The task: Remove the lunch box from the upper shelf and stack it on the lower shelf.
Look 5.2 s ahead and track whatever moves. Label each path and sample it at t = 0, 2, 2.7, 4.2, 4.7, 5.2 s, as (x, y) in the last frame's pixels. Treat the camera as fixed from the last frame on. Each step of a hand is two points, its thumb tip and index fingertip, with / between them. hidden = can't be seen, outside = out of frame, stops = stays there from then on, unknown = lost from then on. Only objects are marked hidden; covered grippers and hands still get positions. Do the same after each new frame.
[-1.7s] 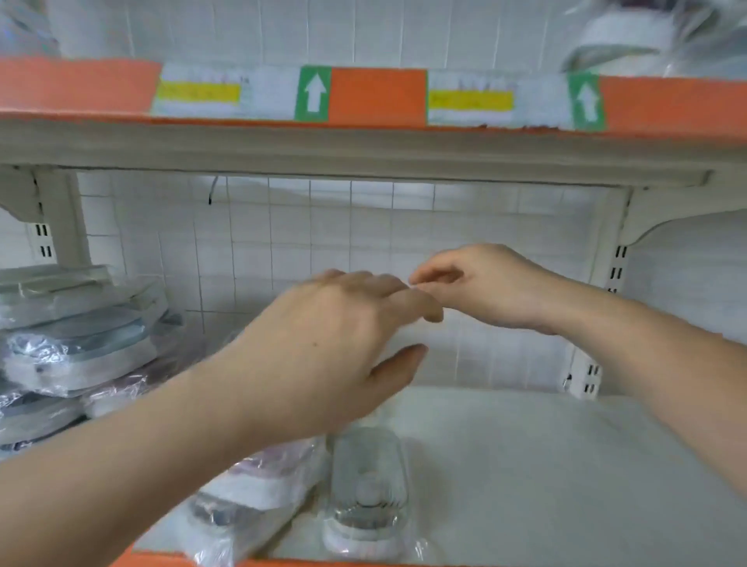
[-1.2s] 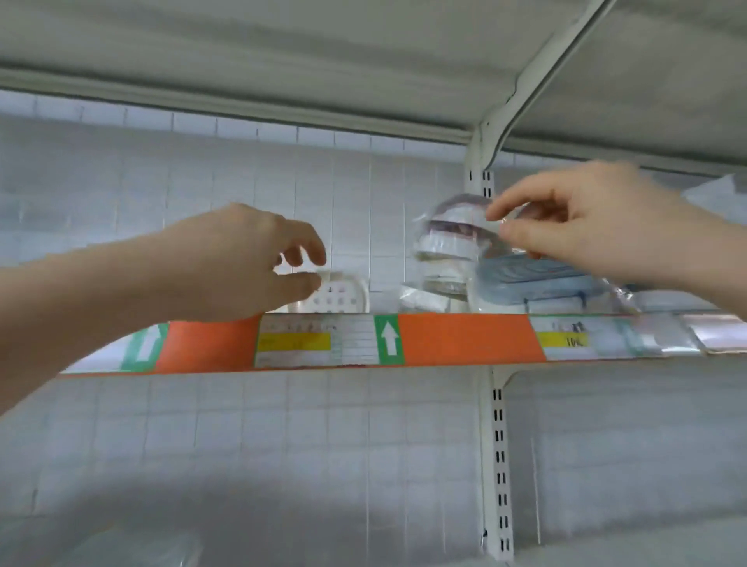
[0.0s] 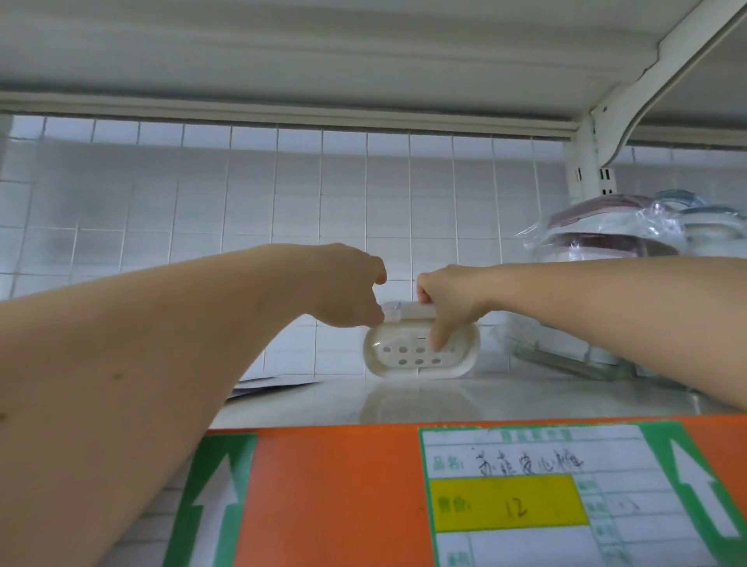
pink-lidded box with perforated white base: (420, 343) hidden outside hidden outside outside
wrapped pink-lidded box: (607, 220) hidden outside hidden outside outside
wrapped mauve-lidded box: (607, 249) (607, 249) (607, 249) (599, 262) outside hidden

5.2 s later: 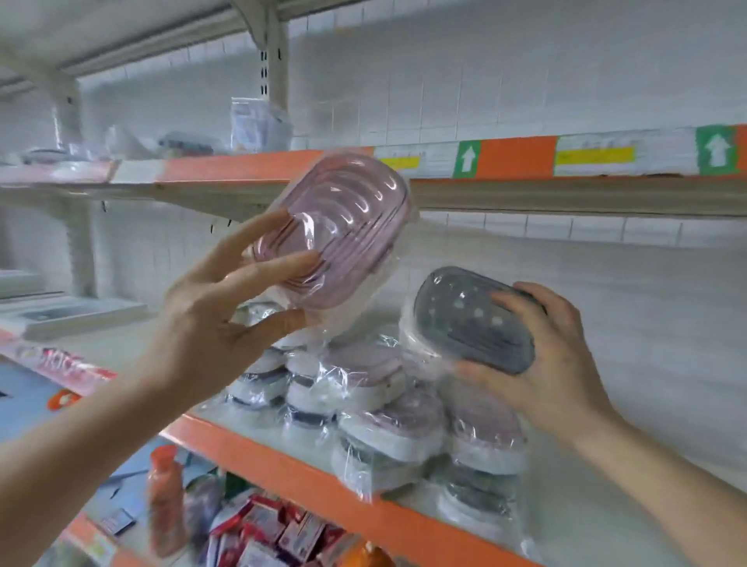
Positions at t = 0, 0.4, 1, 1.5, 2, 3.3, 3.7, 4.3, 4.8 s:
wrapped mauve-lidded box: (335, 234) (347, 309) (363, 334) (359, 339) stops
wrapped blue-lidded box: (469, 325) (448, 316) (389, 266) (367, 300) stops
wrapped clear-lidded box: hidden hidden hidden hidden hidden outside outside (523, 232) (376, 304)
wrapped clear-lidded box: hidden hidden hidden hidden hidden outside outside (598, 314) (472, 396)
left hand: (313, 304)/(312, 237) (345, 350)/(347, 311) (371, 333)/(351, 298) (323, 286)/(327, 278) (571, 20)/outside outside unknown
right hand: (446, 361)/(478, 293) (432, 321)/(468, 291) (376, 263)/(416, 241) (354, 260)/(377, 250) (620, 75)/(598, 86) outside unknown

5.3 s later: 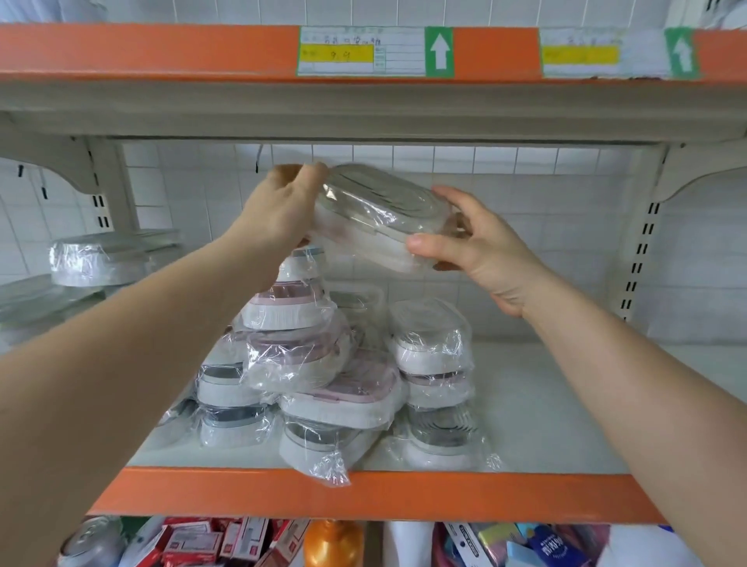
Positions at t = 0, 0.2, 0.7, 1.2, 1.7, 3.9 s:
wrapped clear-lidded box: (379, 216) (399, 290) (386, 321) stops
wrapped clear-lidded box: outside outside outside outside outside (419, 252)
wrapped blue-lidded box: hidden hidden hidden outside outside (494, 387)
left hand: (323, 166)/(319, 178) (328, 189)/(318, 168) (502, 51)/(515, 50) outside outside (456, 224)/(453, 260)
right hand: (401, 243)/(423, 187) (382, 284)/(431, 265) (533, 214)/(519, 208) outside outside (534, 398)/(513, 375)

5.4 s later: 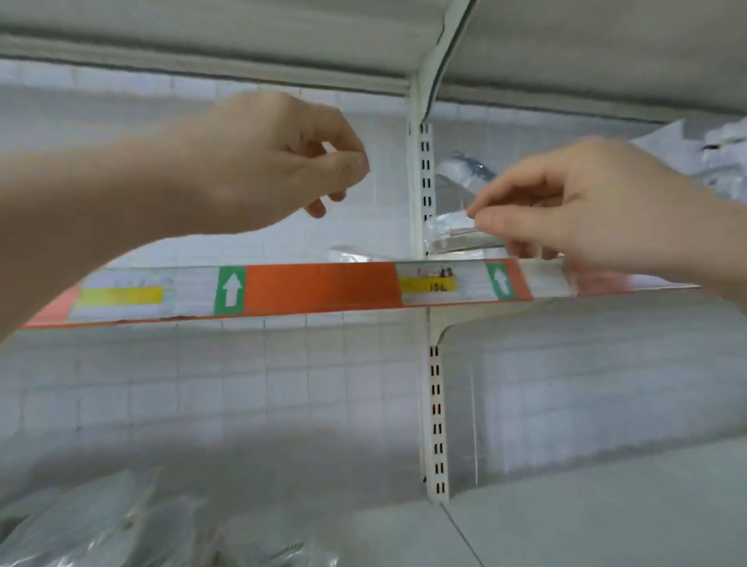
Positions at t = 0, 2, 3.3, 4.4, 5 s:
wrapped blue-lidded box: (469, 175) (469, 175) (469, 175) (469, 175) (487, 184)
wrapped clear-lidded box: hidden hidden hidden (565, 204) (531, 209)

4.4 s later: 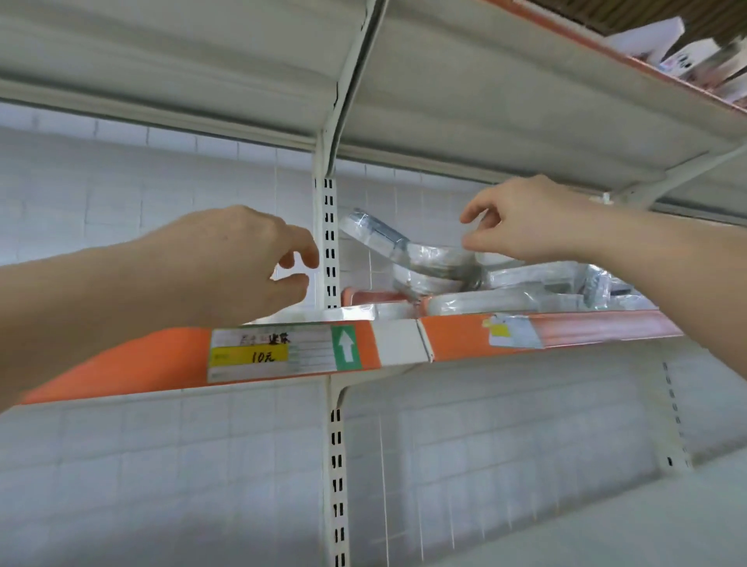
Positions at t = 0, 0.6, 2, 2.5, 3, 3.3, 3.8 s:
wrapped blue-lidded box: (373, 234) (389, 237) hidden hidden outside outside outside
wrapped clear-lidded box: (438, 261) (429, 262) hidden hidden outside outside outside
left hand: (318, 272)/(332, 259) (377, 233)/(378, 206) unknown
right hand: (457, 232)/(452, 216) (431, 285)/(403, 242) unknown

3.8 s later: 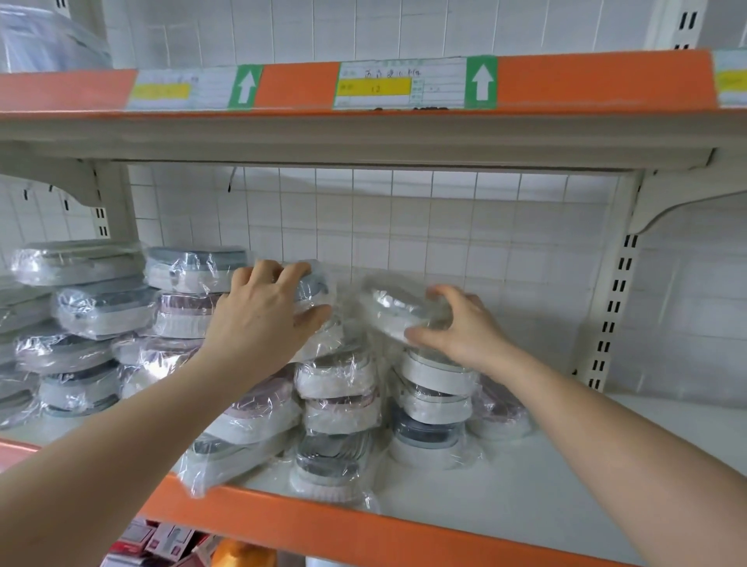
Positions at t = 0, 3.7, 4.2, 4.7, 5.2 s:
wrapped blue-lidded box: (303, 292) (291, 302) stops
wrapped clear-lidded box: (403, 309) (414, 320) stops
wrapped clear-lidded box: hidden outside (337, 72) (153, 158) (30, 215)
wrapped smoky-lidded box: hidden outside (530, 48) (292, 155) (148, 220)
left hand: (332, 301)/(307, 253) outside unknown
right hand: (402, 330)/(418, 284) outside unknown

